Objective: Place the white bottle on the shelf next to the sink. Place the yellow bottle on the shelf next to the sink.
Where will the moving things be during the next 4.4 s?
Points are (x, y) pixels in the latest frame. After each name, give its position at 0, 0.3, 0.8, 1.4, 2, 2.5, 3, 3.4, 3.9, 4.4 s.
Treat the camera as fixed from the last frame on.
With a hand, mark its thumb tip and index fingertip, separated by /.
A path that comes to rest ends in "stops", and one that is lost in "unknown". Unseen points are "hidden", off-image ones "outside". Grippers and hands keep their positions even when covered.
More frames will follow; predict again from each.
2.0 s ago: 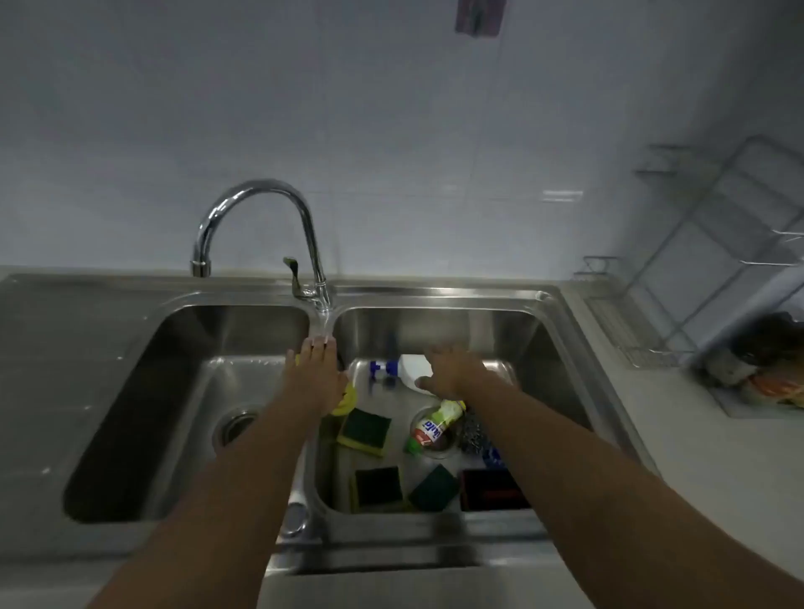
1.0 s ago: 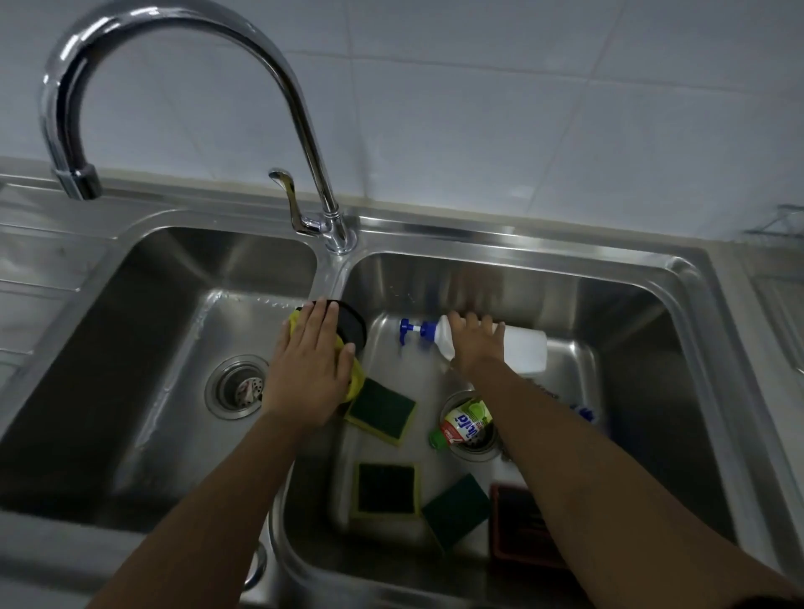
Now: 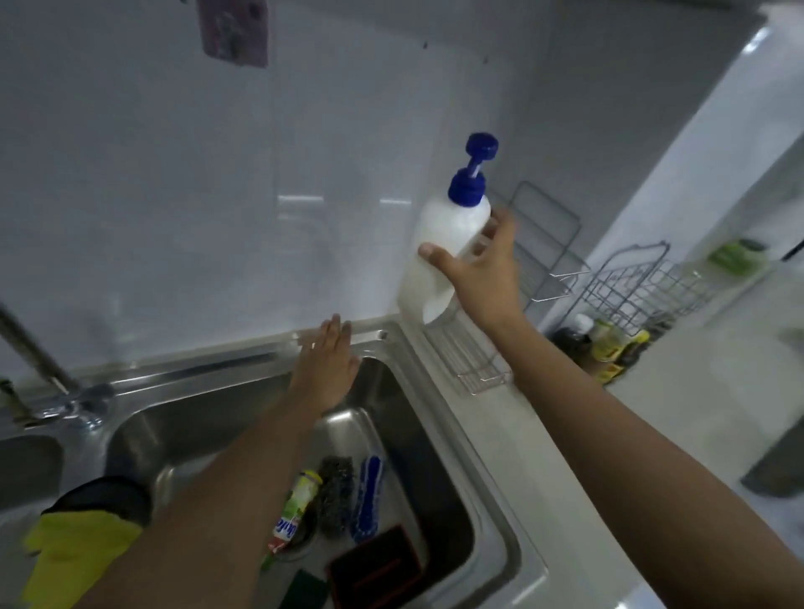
white pump bottle: (442, 249) (538, 129) (524, 173) (496, 170) (493, 167) stops
left hand: (357, 355)/(346, 321) (431, 321)/(421, 292) (448, 326)/(436, 302) (446, 327)/(434, 304) (447, 327)/(434, 303) (437, 330)/(423, 302) (319, 379)/(303, 343) (149, 500)/(120, 459) (124, 524)/(96, 491) (121, 526)/(95, 491)
right hand: (423, 246)/(480, 208) (524, 126)/(602, 105) (517, 159)/(570, 143) (486, 147)/(538, 133) (483, 148)/(532, 134) (488, 169)/(522, 152) (380, 338)/(397, 291) (297, 485)/(283, 431) (279, 530)/(276, 512) (279, 515)/(269, 489)

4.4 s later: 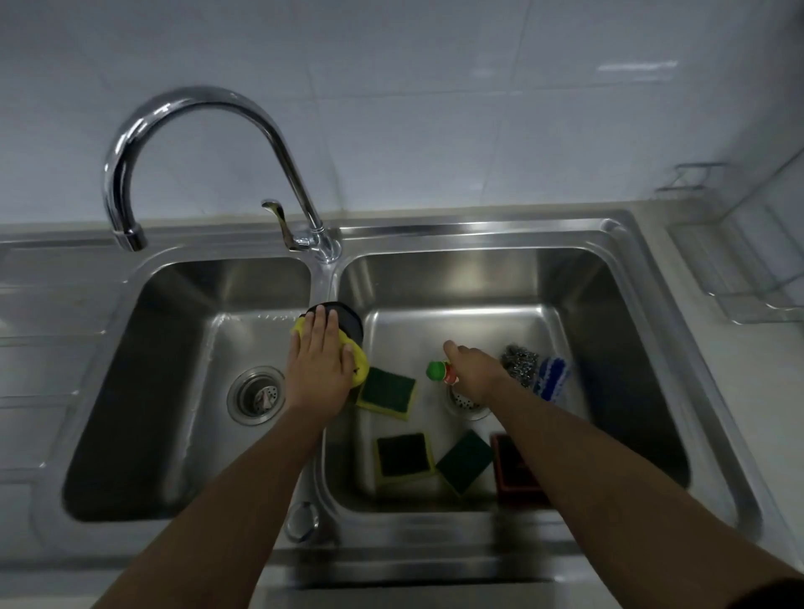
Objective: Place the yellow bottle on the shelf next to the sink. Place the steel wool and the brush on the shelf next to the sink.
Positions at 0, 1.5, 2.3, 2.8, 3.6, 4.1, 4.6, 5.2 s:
yellow dish soap bottle: (457, 374) outside outside outside stops
left hand: (347, 343)/(329, 312) (749, 226)/(731, 190) (743, 243)/(733, 206) (754, 239)/(723, 202) (701, 245)/(686, 199) (559, 322)/(553, 276) (520, 410)/(528, 369) (502, 395)/(521, 368)
right hand: (458, 380)/(452, 355) outside outside outside outside (640, 307)/(671, 262) (536, 417)/(542, 376) (529, 409)/(544, 374)

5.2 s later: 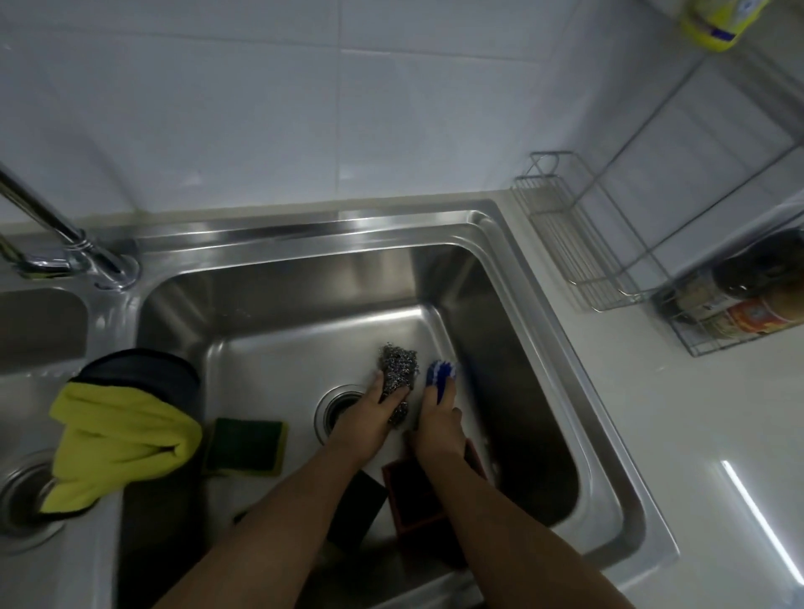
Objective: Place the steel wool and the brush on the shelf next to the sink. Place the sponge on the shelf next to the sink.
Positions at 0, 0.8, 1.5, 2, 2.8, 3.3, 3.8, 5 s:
steel wool scourer: (397, 378) (489, 240) outside outside outside outside outside outside
blue scrub brush: (440, 382) (517, 247) outside outside outside outside outside outside
left hand: (389, 418)/(406, 383) (480, 308)/(489, 252) outside outside outside outside (589, 289)/(590, 219) (154, 485)/(123, 427)
right hand: (419, 427)/(430, 384) (529, 301)/(532, 258) outside outside outside outside (671, 276)/(695, 209) (248, 474)/(252, 424)

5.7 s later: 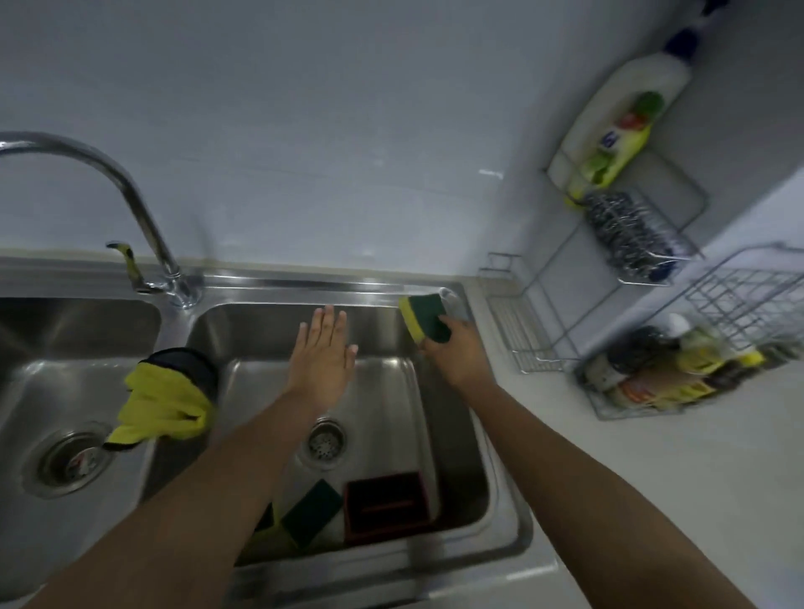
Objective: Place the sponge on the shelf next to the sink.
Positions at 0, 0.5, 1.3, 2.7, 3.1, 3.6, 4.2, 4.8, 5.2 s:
green and yellow sponge: (425, 318) (525, 283) (512, 277) (506, 284) stops
green and yellow sponge: (264, 521) (264, 521) (264, 521) (264, 521) (264, 521) (267, 453) (457, 309) (521, 268) (519, 275)
left hand: (352, 341)/(339, 307) (481, 312)/(468, 286) (482, 316)/(467, 291) (193, 430)/(181, 395) (182, 440)/(174, 398) (187, 428)/(176, 389) (410, 322)/(397, 291) (483, 325)/(472, 298) (483, 324)/(471, 299)
right hand: (420, 340)/(438, 319) (522, 301)/(536, 284) (514, 292)/(506, 272) (318, 473)/(318, 430) (267, 524)/(252, 477) (264, 479)/(282, 443) (459, 323)/(476, 293) (517, 268)/(527, 257) (520, 286)/(524, 277)

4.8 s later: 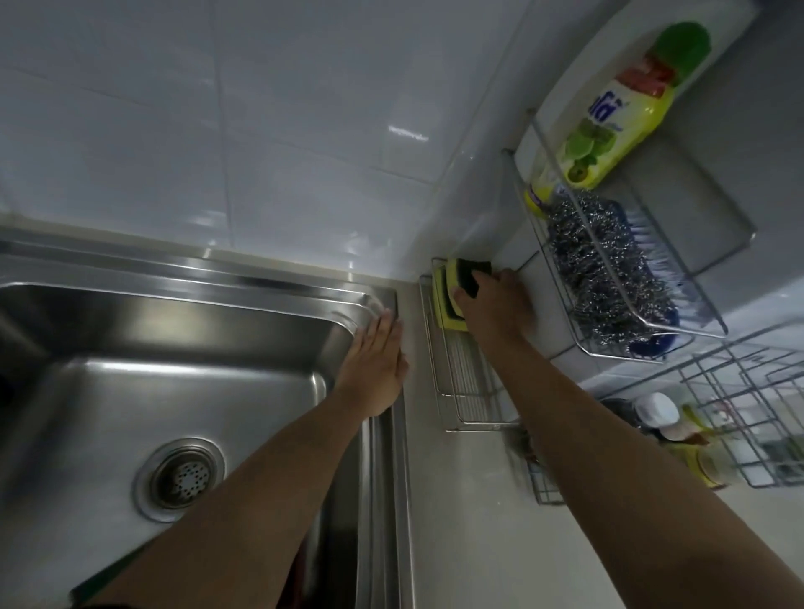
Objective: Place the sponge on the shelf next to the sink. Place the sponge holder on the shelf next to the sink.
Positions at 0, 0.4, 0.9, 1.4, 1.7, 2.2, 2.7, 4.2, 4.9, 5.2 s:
green and yellow sponge: (467, 284) (464, 293) (459, 302) stops
green and yellow sponge: (107, 578) (107, 578) (107, 578) (107, 578) (107, 578) (79, 550) (248, 369) (481, 291) stops
red and black sponge holder: (235, 582) (235, 582) (235, 582) (235, 582) (235, 582) (235, 582) (235, 582) (235, 582) (235, 582) (218, 577)
left hand: (405, 354)/(398, 316) (404, 353)/(396, 317) (290, 388)/(289, 339) outside outside outside (111, 402)/(116, 337) (348, 423)/(338, 374) outside outside
right hand: (459, 285)/(478, 271) (461, 309)/(470, 296) (393, 367)/(404, 327) (137, 549)/(137, 470) (136, 600)/(114, 535) (103, 570)/(117, 511) (255, 409)/(279, 342) (428, 379)/(438, 344) outside/(233, 563) (209, 607)/(233, 568)

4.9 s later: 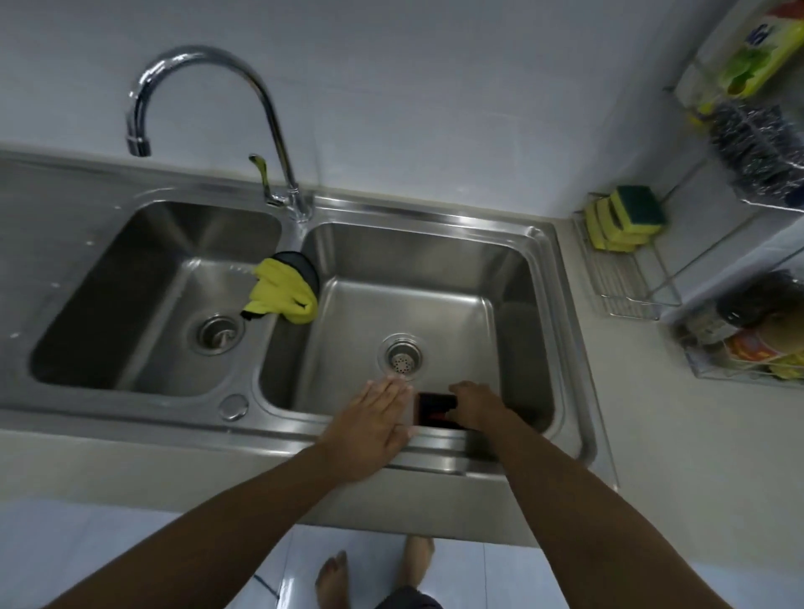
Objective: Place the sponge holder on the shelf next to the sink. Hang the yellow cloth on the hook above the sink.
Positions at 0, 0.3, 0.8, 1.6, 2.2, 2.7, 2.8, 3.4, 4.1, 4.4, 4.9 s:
red and black sponge holder: (442, 409) (441, 411) (467, 371) (648, 279) (621, 281) stops
yellow and grey cloth: (284, 288) (284, 288) (284, 288) (284, 288) (284, 288) (284, 288) (284, 288) (284, 288) (284, 288) (292, 294) (290, 309)
left hand: (411, 426)/(403, 395) (406, 440)/(405, 389) (415, 419)/(412, 371) (581, 323)/(567, 291) (578, 322)/(555, 288) (580, 325)/(553, 291) (580, 326)/(554, 294) (533, 318)/(523, 284) (296, 288)/(289, 254) (270, 285)/(263, 265) (261, 272)/(260, 266)
right hand: (445, 419)/(453, 398) (442, 421)/(447, 409) (464, 354)/(466, 354) (657, 246)/(648, 251) (635, 256)/(639, 253) (646, 288)/(643, 261) (650, 294)/(647, 261) (595, 308)/(613, 280) (353, 287)/(363, 271) (297, 280)/(301, 269) (293, 295)/(292, 287)

